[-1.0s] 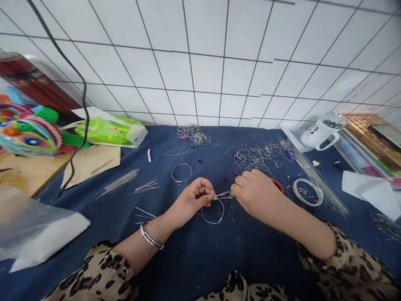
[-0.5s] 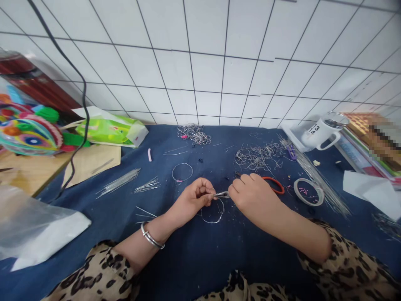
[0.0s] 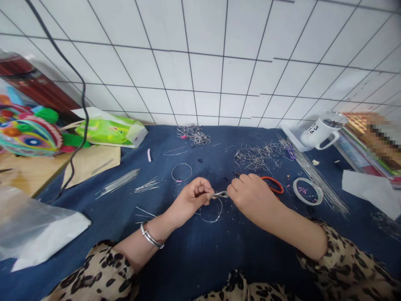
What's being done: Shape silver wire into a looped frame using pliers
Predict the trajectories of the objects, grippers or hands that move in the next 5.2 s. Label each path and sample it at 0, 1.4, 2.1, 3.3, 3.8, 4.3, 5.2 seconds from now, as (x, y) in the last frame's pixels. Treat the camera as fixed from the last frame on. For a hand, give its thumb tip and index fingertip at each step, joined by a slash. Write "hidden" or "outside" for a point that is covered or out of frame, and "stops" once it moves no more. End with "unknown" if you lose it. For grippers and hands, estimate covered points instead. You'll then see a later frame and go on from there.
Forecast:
needle-nose pliers: (224, 194) (227, 190) (227, 192) (226, 185) stops
left hand: (213, 193)/(212, 191) (208, 188)/(206, 184) (208, 189)/(206, 183) (214, 194)/(213, 189) (212, 192)/(212, 190) (212, 191)/(212, 189) (213, 194)/(215, 193)
right hand: (236, 190)/(235, 196) (223, 202)/(225, 193) (223, 201)/(226, 194) (223, 192)/(219, 190) (221, 197)/(220, 197) stops

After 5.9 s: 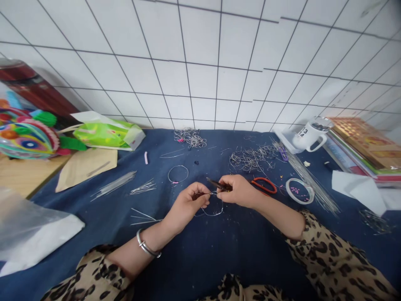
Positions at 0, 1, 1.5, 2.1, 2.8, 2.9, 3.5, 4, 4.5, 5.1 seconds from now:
needle-nose pliers: (222, 186) (223, 185) (225, 186) (228, 182) (233, 176) (234, 176) (231, 178) (231, 176) (227, 179) (234, 179)
silver wire frame with petal loops: (212, 206) (211, 202) (215, 205) (218, 200) (223, 197) (223, 198) (223, 199) (222, 197) (219, 194) (213, 193)
left hand: (210, 195)/(211, 194) (205, 188)/(205, 191) (210, 191)/(213, 191) (215, 181)/(214, 178) (215, 182)/(217, 178) (213, 185)/(217, 180) (212, 183)/(216, 186) (215, 180)/(219, 184) (213, 179)/(215, 183) (208, 179)/(210, 182)
right hand: (220, 196)/(219, 194) (220, 193)/(220, 194) (220, 191)/(221, 193) (224, 187)/(225, 189) (228, 182)/(229, 185) (229, 182)/(229, 185) (227, 184)/(228, 187) (227, 182)/(227, 184) (224, 184)/(225, 186) (232, 184)/(231, 182)

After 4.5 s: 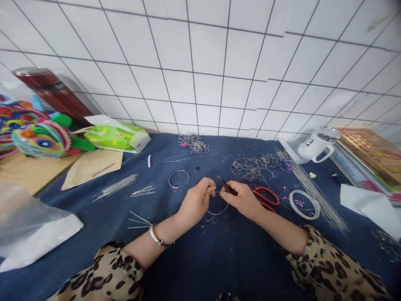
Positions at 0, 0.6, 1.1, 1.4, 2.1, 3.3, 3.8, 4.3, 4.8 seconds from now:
needle-nose pliers: (227, 187) (233, 188) (226, 194) (226, 194) (229, 197) (235, 191) (231, 197) (233, 182) (228, 192)
left hand: (212, 187)/(214, 192) (206, 187)/(209, 190) (210, 191)/(213, 193) (210, 193)/(214, 193) (211, 195)/(215, 195) (209, 192)/(214, 195) (210, 195)/(215, 197) (206, 183)/(208, 186) (207, 184)/(207, 187)
right hand: (223, 193)/(224, 195) (230, 193)/(231, 191) (229, 199)/(235, 196) (230, 199)/(235, 197) (229, 203)/(236, 202) (234, 196)/(239, 195) (233, 203)/(242, 202) (229, 189)/(229, 192) (224, 199)/(226, 203)

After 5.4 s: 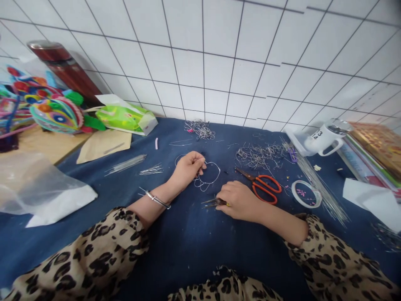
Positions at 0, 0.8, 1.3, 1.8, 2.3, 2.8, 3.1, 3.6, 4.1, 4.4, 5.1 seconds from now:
needle-nose pliers: (217, 201) (233, 192) (221, 197) (220, 200) (230, 184) (221, 201) (224, 200) (228, 196) (228, 198) (230, 181) (229, 180)
silver wire frame with petal loops: (209, 175) (211, 184) (212, 181) (212, 183) (212, 185) (211, 185) (211, 185) (211, 186) (211, 187) (213, 190) (218, 198)
left hand: (206, 160)/(205, 162) (212, 168)/(212, 169) (210, 165)/(210, 166) (213, 167)/(214, 167) (212, 169)/(215, 168) (212, 168)/(215, 167) (212, 168)/(215, 167) (212, 169)/(216, 169) (212, 169)/(216, 169) (215, 172)/(218, 172) (219, 180)/(223, 179)
right hand: (219, 207)/(222, 203) (239, 195)/(239, 195) (228, 196)/(224, 196) (229, 196)/(228, 197) (235, 187)/(236, 187) (230, 196)/(230, 199) (234, 200)/(232, 199) (234, 198)/(236, 197) (236, 201)/(236, 200) (232, 185)/(231, 186) (229, 182)/(228, 182)

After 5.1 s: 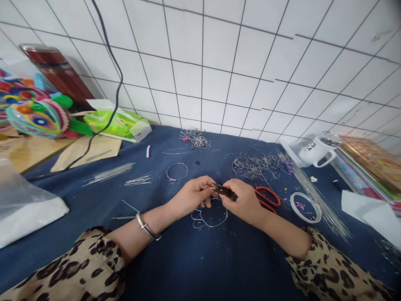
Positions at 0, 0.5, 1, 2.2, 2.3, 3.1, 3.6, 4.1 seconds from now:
needle-nose pliers: (225, 191) (224, 194) (227, 190) (232, 184) (227, 188) (225, 191) stops
silver wire frame with petal loops: (212, 213) (211, 217) (211, 213) (212, 201) stops
left hand: (214, 192)/(218, 190) (215, 193)/(218, 194) (216, 190)/(219, 191) (214, 185)/(212, 187) stops
right hand: (225, 194)/(223, 194) (222, 195)/(221, 195) (226, 193)/(226, 194) (228, 189)/(223, 181) (226, 194)/(225, 188) (228, 197)/(233, 193) stops

